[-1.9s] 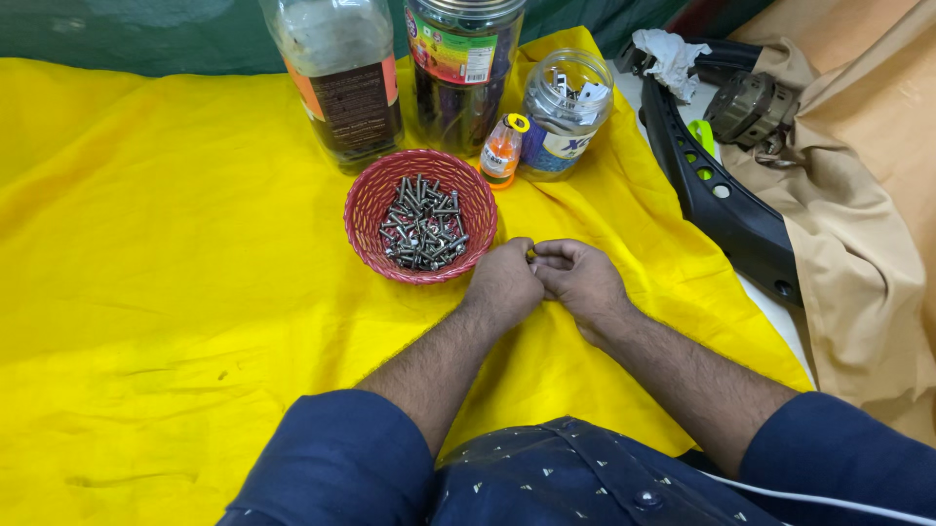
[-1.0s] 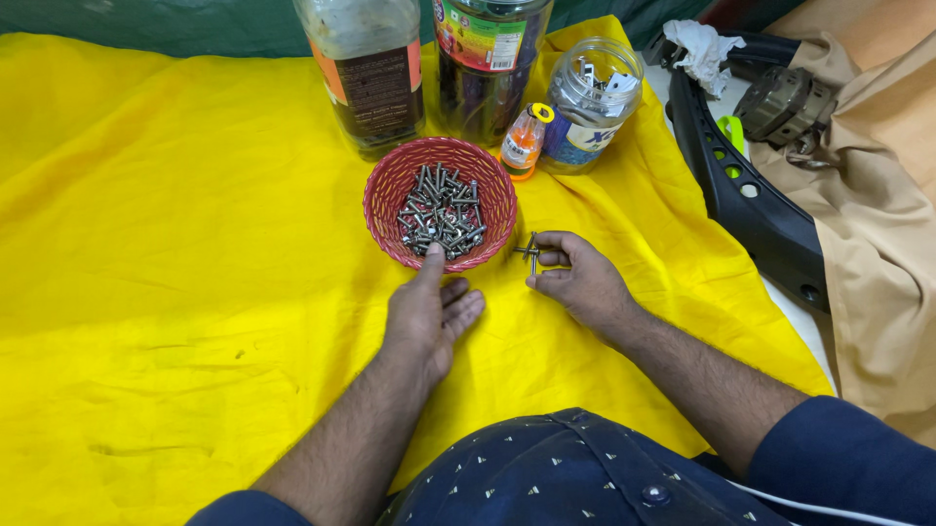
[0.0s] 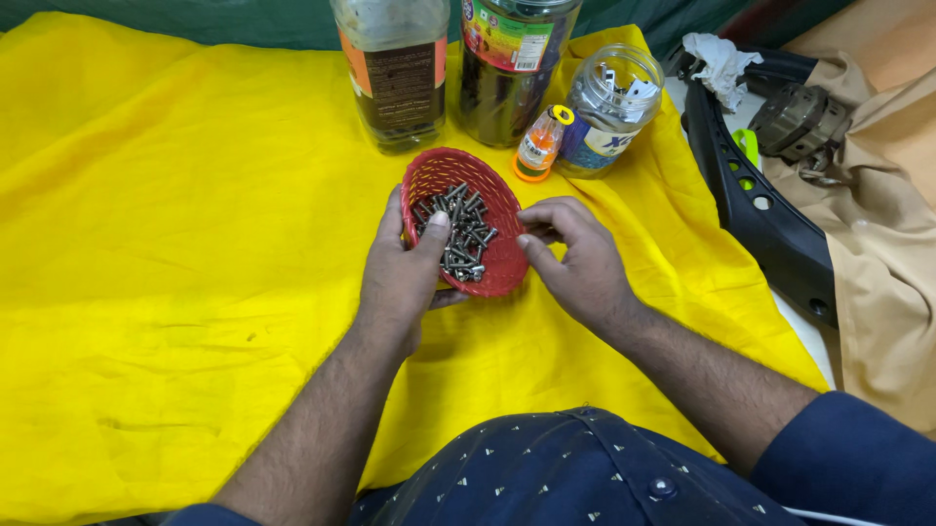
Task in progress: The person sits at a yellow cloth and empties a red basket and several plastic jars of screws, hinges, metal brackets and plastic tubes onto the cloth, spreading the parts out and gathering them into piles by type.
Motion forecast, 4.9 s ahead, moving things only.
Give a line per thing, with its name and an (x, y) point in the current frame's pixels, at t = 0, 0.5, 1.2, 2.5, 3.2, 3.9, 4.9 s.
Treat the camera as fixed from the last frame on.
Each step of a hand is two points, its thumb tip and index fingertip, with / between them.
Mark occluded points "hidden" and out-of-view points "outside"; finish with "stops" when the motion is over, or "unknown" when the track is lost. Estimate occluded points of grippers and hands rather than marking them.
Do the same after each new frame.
red woven plastic basket: (464, 222) (483, 226) (490, 222) (486, 224) (491, 222) (496, 223) (465, 229)
pile of steel screws: (459, 231) (481, 235) (505, 249) (500, 242) (498, 252) (504, 262) (477, 250)
left hand: (445, 225)/(420, 186) (481, 229)/(426, 193) (502, 213)/(433, 198) (463, 229)/(417, 203) (480, 248)/(431, 198) (481, 259)/(442, 198) (426, 252)/(406, 230)
right hand: (523, 244)/(527, 217) (486, 294)/(480, 221) (519, 264)/(506, 234) (575, 249)/(577, 235) (496, 283)/(483, 221) (502, 284)/(489, 240) (499, 284)/(476, 242)

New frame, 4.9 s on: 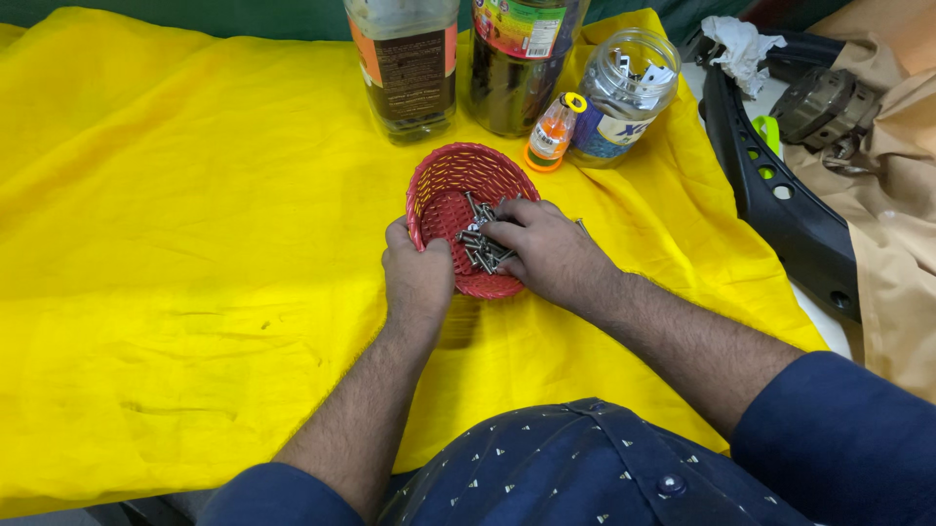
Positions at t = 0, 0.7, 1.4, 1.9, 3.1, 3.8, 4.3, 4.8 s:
red woven plastic basket: (472, 219) (471, 221) (484, 219) (483, 205) (505, 178) (495, 174) (487, 173) (490, 161)
pile of steel screws: (484, 240) (479, 237) (493, 238) (498, 227) (525, 236) (515, 249) (506, 253) (506, 253)
left hand: (433, 242)/(413, 220) (431, 241)/(411, 218) (460, 238)/(419, 181) (480, 233)/(427, 156) (504, 235)/(469, 156) (492, 225)/(455, 153) (473, 223)/(450, 147) (470, 222)/(454, 136)
right hand: (506, 274)/(483, 232) (500, 271)/(491, 255) (548, 219)/(550, 212) (538, 247)/(540, 213) (528, 266)/(524, 228) stops

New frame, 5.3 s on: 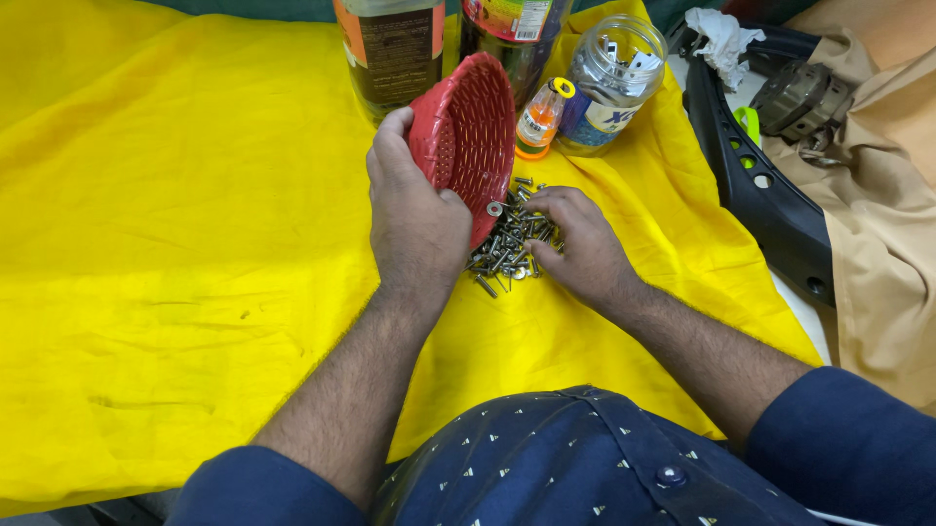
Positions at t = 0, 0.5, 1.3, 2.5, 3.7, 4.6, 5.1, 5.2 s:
red woven plastic basket: (464, 149) (538, 131) (437, 149) (303, 143) stops
clear plastic jar of brackets: (610, 86) (610, 86) (610, 86) (610, 86) (642, 109) (507, 229) (475, 251) (475, 251)
left hand: (440, 192)/(405, 107) (492, 197)/(494, 101) (412, 188)/(385, 171) (276, 184)/(294, 177) (459, 219)/(460, 208) (523, 300)/(511, 153) (493, 311)/(518, 195) (495, 311)/(521, 199)
right hand: (531, 249)/(530, 207) (540, 245)/(510, 192) (548, 250)/(539, 218) (549, 249)/(541, 225) (639, 160)/(660, 149) (538, 292)/(542, 264) (522, 256)/(512, 237) (524, 259)/(513, 239)

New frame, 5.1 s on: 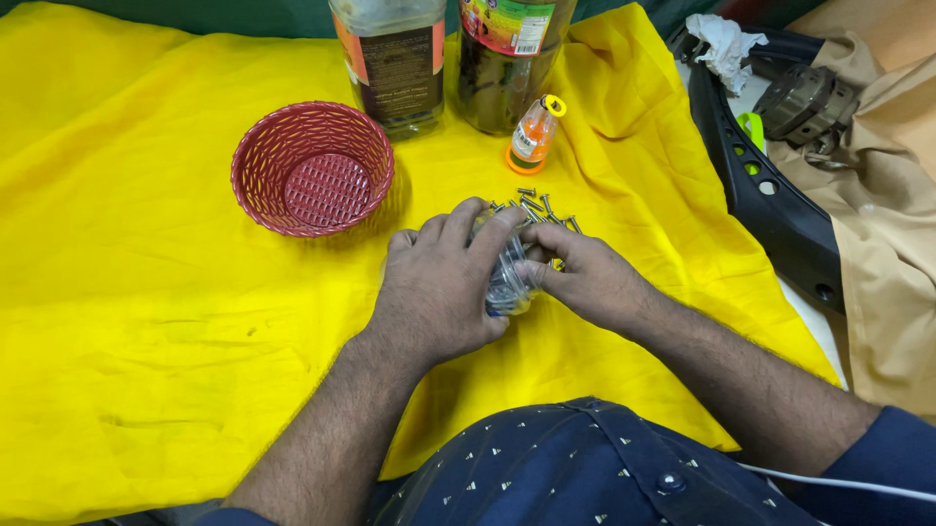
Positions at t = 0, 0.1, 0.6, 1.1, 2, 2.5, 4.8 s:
left hand: (496, 324)/(515, 211) (498, 325)/(519, 215) (495, 331)/(525, 228) (495, 324)/(514, 218) (491, 325)/(504, 217) (486, 312)/(482, 200) unknown
right hand: (523, 270)/(513, 250) (525, 273)/(514, 253) (519, 290)/(506, 259) (521, 286)/(511, 271) (526, 275)/(511, 254) (566, 251)/(569, 235) (524, 340)/(511, 305)

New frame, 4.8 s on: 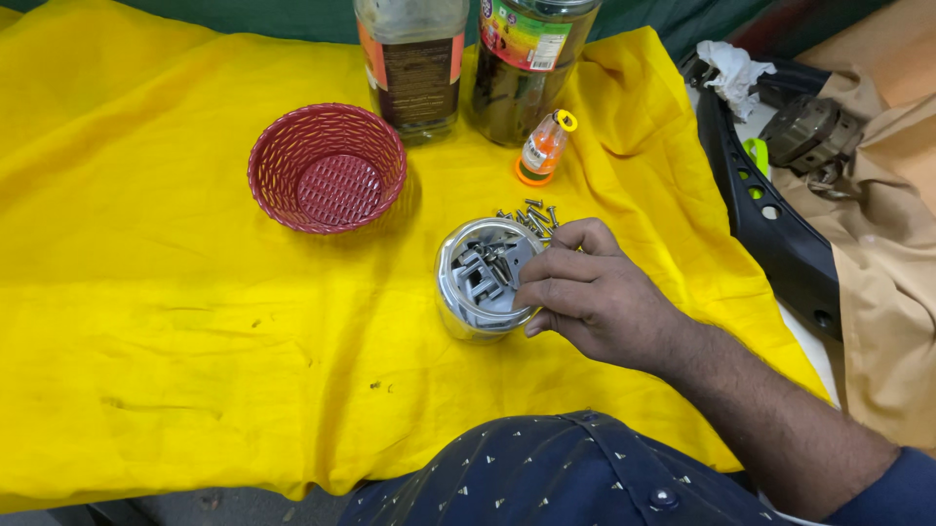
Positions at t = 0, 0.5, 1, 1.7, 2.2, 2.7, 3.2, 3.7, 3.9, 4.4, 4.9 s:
clear plastic jar of brackets: (487, 279) (491, 272) (484, 268) (421, 245) (431, 247) (451, 252) (454, 262) (459, 265) (467, 255) (474, 247) (459, 247)
perforated metal hinge: (512, 262) (512, 262) (512, 262) (439, 228) (450, 232) (480, 241) (507, 248) (531, 254) (543, 257) (548, 240) (550, 223)
right hand: (532, 339)/(523, 303) (531, 325)/(527, 291) (524, 321)/(526, 290) (480, 344)/(459, 298) (510, 246)/(503, 222) (506, 262)/(496, 219) (524, 269)/(507, 236) (541, 271)/(530, 247) (550, 253)/(539, 235) (545, 239)/(557, 231) (567, 217)/(580, 205)

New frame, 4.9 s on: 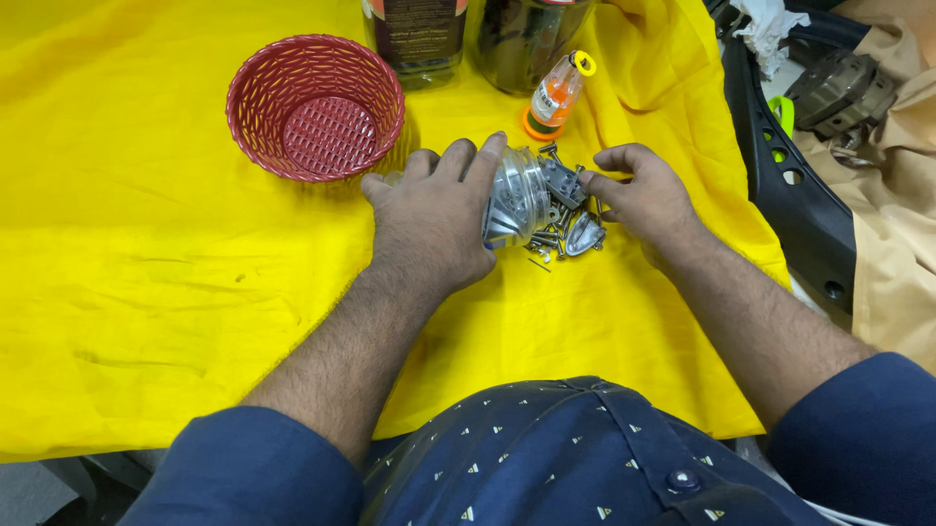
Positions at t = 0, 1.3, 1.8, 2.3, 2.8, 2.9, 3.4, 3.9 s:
clear plastic jar of brackets: (471, 200) (474, 201) (464, 198) (492, 181) (500, 171) (497, 173) (442, 198) (428, 197)
flat grey metal bracket: hidden hidden hidden hidden (540, 205) (540, 206) (564, 161) (549, 167)
left hand: (479, 261)/(493, 138) (470, 263)/(475, 153) (444, 265)/(398, 148) (450, 240)/(441, 109) (453, 232)/(453, 98) (452, 235)/(443, 102) (429, 275)/(366, 152) (424, 276)/(348, 161)
right hand: (584, 177)/(597, 165) (575, 172)/(586, 177) (541, 222)/(527, 211) (559, 173)/(532, 167) (563, 170)/(542, 161) (557, 175)/(542, 162) (542, 172)/(564, 144) (531, 191)/(547, 129)

